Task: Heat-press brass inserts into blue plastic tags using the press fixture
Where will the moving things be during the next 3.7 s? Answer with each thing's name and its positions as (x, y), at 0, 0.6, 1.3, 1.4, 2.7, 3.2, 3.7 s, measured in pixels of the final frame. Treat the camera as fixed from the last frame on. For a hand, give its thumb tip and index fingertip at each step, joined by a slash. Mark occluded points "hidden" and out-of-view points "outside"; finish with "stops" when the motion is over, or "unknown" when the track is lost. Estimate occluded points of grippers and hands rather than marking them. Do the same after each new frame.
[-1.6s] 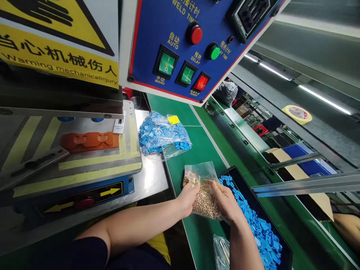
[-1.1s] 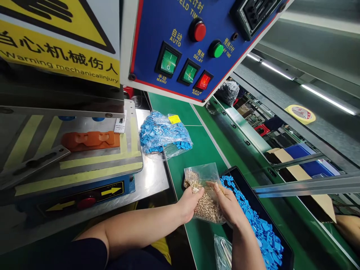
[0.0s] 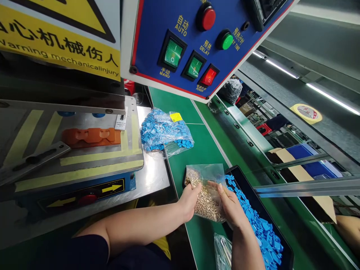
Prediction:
clear zip bag of brass inserts: (208, 194) (208, 194) (209, 188) stops
right hand: (218, 184)/(207, 181) (219, 185)/(208, 182) (219, 177)/(209, 175) stops

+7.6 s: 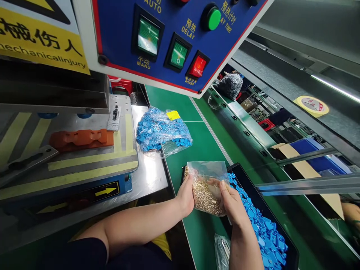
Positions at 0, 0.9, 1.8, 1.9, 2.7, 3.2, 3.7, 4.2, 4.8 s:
clear zip bag of brass inserts: (208, 190) (208, 190) (228, 221) (230, 221) (218, 220) (219, 221) stops
small black tray of brass inserts: (185, 175) (185, 175) (185, 175) (185, 175) (185, 175) (192, 179) (191, 180) (190, 183) (191, 179)
right hand: (220, 181)/(208, 178) (217, 181)/(209, 177) (241, 228)/(236, 221) (242, 227)/(236, 220) (240, 226)/(232, 219) stops

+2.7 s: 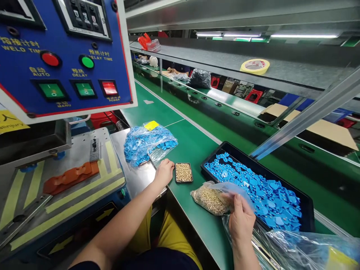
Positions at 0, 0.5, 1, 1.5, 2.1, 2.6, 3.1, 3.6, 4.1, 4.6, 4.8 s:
small black tray of brass inserts: (183, 173) (186, 173) (186, 174) (186, 177) (185, 174) (186, 174) (186, 175) (186, 174) (188, 175) (190, 177) (190, 178)
left hand: (172, 166)/(175, 168) (184, 174)/(186, 175) (198, 177)/(196, 167) (196, 168)/(195, 163) (188, 161)/(193, 159) (182, 162)/(190, 159) (191, 163)/(192, 165) (188, 163)/(192, 162) (193, 165)/(193, 163) (198, 171)/(196, 160) (196, 169)/(200, 161)

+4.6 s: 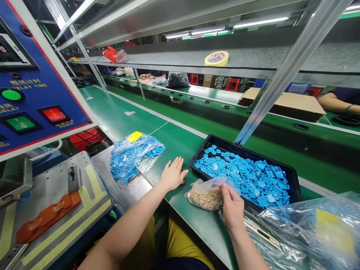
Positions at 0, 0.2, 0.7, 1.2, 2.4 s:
clear zip bag of brass inserts: (208, 195) (208, 194) (207, 193) (203, 202) (185, 195)
left hand: (187, 171)/(184, 160) (183, 170)/(186, 161) (200, 186)/(203, 189) (207, 201)/(208, 200) (180, 200)/(195, 205)
right hand: (222, 186)/(215, 185) (222, 187)/(216, 184) (224, 191)/(218, 185) (215, 231)/(206, 198) (192, 238)/(195, 187)

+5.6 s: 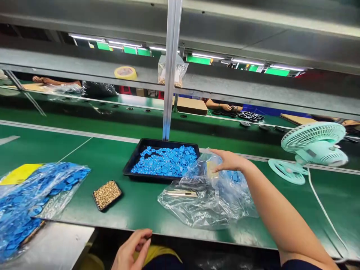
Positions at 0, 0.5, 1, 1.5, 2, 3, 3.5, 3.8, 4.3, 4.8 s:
large empty clear plastic bag: (205, 195) (211, 195) (221, 181) (236, 226) (213, 235) outside (206, 269) (212, 259) hidden hidden
slim cream utility knife: (181, 194) (191, 197) (165, 202) (154, 196) (154, 196) (154, 196) (154, 196) (154, 196) (154, 196) (144, 189)
left hand: (151, 245)/(154, 236) (187, 197)/(189, 195) (161, 210)/(173, 206) (197, 230)/(187, 196) (165, 232)/(167, 237) outside outside outside outside outside
right hand: (213, 169)/(208, 151) (223, 162)/(218, 163) (288, 160)/(279, 161) outside outside/(294, 238) outside unknown

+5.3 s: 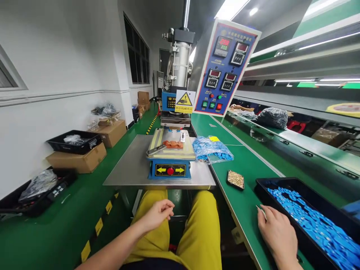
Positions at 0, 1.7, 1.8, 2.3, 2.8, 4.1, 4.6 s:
small black tray of brass inserts: (236, 180) (236, 180) (236, 180) (236, 180) (236, 180) (211, 173) (197, 171)
slim cream utility knife: (262, 212) hidden hidden hidden (274, 230) stops
blue plastic tag: hidden hidden (170, 135) (221, 185) hidden hidden hidden
blue plastic tag: hidden (178, 132) (178, 132) (236, 179) (284, 202) hidden hidden
right hand: (260, 211)/(260, 207) (180, 132)/(180, 132) (180, 133)/(181, 133) (237, 178)/(238, 183) (288, 205)/(287, 203) (206, 173)/(206, 164) (192, 173)/(192, 166)

